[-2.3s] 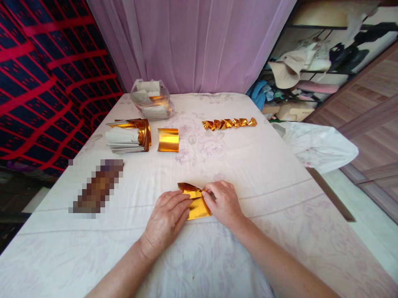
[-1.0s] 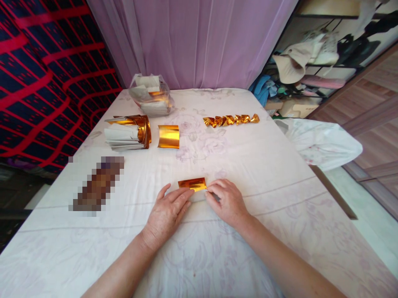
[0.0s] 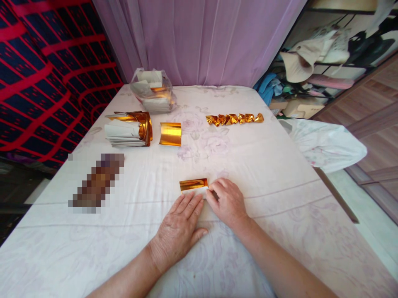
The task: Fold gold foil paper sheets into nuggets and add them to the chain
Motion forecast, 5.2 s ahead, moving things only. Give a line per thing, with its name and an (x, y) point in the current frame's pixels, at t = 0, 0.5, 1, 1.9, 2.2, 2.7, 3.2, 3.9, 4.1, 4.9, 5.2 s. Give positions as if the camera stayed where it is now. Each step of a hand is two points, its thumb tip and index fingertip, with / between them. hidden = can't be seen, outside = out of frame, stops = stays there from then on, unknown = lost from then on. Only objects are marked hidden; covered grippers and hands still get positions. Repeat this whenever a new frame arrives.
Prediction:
left hand: (207, 229)/(205, 201) (207, 230)/(205, 200) (207, 229)/(205, 201) (207, 227)/(205, 200) (202, 225)/(201, 201) (201, 224)/(199, 200) (191, 225)/(190, 203) (187, 222)/(188, 204) (185, 221)/(187, 205) (193, 199)/(192, 184) (189, 193)/(191, 187)
right hand: (209, 188)/(210, 195) (209, 188)/(210, 194) (208, 188)/(210, 193) (203, 193)/(205, 190) (206, 194)/(205, 189) (202, 196)/(204, 188) (207, 195)/(205, 189) (205, 195)/(205, 189) (209, 194)/(206, 189) (214, 190)/(206, 187) (213, 191)/(206, 186)

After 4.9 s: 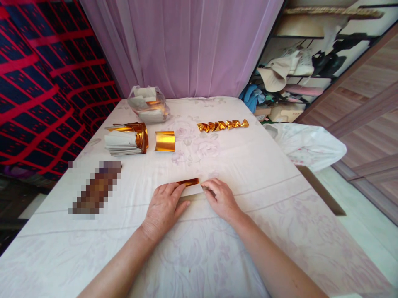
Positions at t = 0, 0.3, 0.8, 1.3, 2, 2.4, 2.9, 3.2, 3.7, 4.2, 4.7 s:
gold foil paper sheet with white back: (188, 188) (188, 187) (188, 191) (186, 192) (190, 192) (199, 195) (205, 198) (198, 185) (193, 202) stops
left hand: (187, 200)/(186, 186) (183, 194)/(185, 189) (183, 197)/(184, 186) (181, 199)/(180, 184) (192, 198)/(196, 189) (197, 194)/(202, 191) (197, 193)/(196, 195) (184, 180)/(181, 185) (182, 204)/(179, 188) (191, 211)/(193, 201) (185, 209)/(192, 201)
right hand: (207, 190)/(200, 188) (206, 192)/(199, 187) (202, 192)/(203, 195) (201, 196)/(201, 199) (202, 195)/(202, 200) (205, 194)/(203, 198) (205, 195)/(205, 182) (204, 194)/(203, 180) (202, 196)/(198, 180) (203, 191)/(199, 176) (212, 206)/(197, 201)

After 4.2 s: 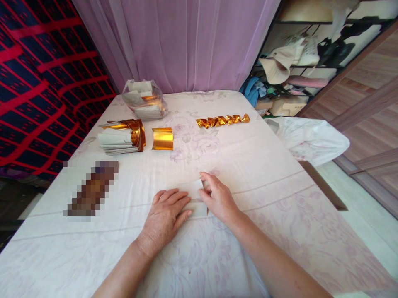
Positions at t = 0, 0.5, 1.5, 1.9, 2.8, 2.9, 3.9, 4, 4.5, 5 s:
left hand: (190, 211)/(193, 200) (184, 208)/(192, 200) (185, 205)/(186, 203) (184, 201)/(187, 198) (201, 227)/(198, 205) stops
right hand: (203, 190)/(198, 174) (212, 204)/(197, 199) (204, 199)/(200, 201) (204, 196)/(202, 197) (205, 195)/(203, 196) (205, 194)/(203, 195) (201, 199)/(201, 196) (201, 199)/(201, 196) (205, 197)/(203, 191) (204, 197)/(200, 193)

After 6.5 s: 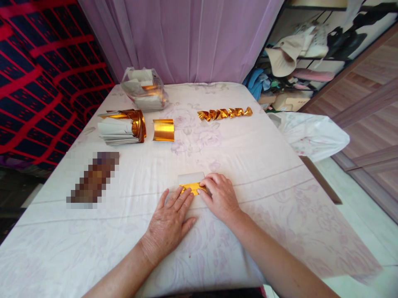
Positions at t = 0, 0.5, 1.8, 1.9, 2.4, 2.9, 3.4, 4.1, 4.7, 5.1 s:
left hand: (196, 216)/(194, 195) (181, 216)/(182, 198) (186, 207)/(189, 190) (187, 207)/(189, 190) (189, 207)/(190, 189) (187, 203)/(191, 194) (185, 203)/(183, 198) (180, 196)/(183, 195) (178, 193)/(179, 193) (182, 201)/(188, 195)
right hand: (200, 188)/(200, 187) (200, 188)/(200, 187) (202, 200)/(201, 180) (204, 198)/(204, 178) (195, 206)/(192, 190) (206, 195)/(200, 184) (195, 197)/(189, 196) (192, 195)/(190, 199) (194, 191)/(193, 196) (194, 191)/(193, 196)

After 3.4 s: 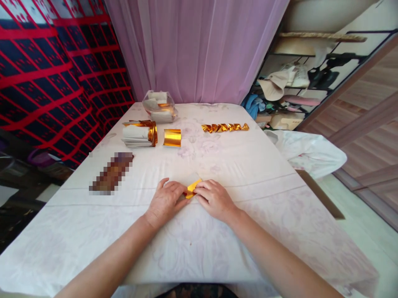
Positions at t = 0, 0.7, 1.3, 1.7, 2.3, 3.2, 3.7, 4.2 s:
left hand: (188, 199)/(186, 195) (184, 192)/(186, 192) (183, 189)/(183, 191) (186, 196)/(191, 191) (186, 197)/(190, 190) (185, 199)/(190, 191) (184, 198)/(190, 191) (181, 197)/(186, 193)

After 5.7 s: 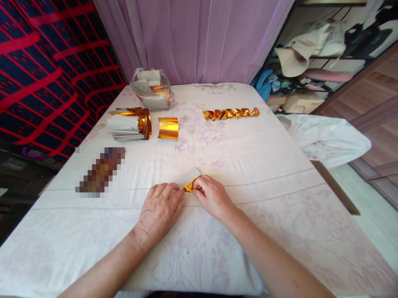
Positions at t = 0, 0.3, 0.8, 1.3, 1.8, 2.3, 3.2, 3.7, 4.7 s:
left hand: (182, 198)/(185, 191) (190, 200)/(191, 190) (191, 197)/(190, 186) (190, 187)/(189, 183) (185, 189)/(186, 184) (185, 190)/(186, 185) (186, 189)/(185, 189) stops
right hand: (197, 189)/(194, 192) (205, 187)/(201, 188) (210, 188)/(200, 183) (204, 187)/(194, 185) (191, 196)/(191, 197) (193, 190)/(195, 194) (198, 189)/(198, 193) (198, 187)/(199, 191) (196, 188)/(196, 190)

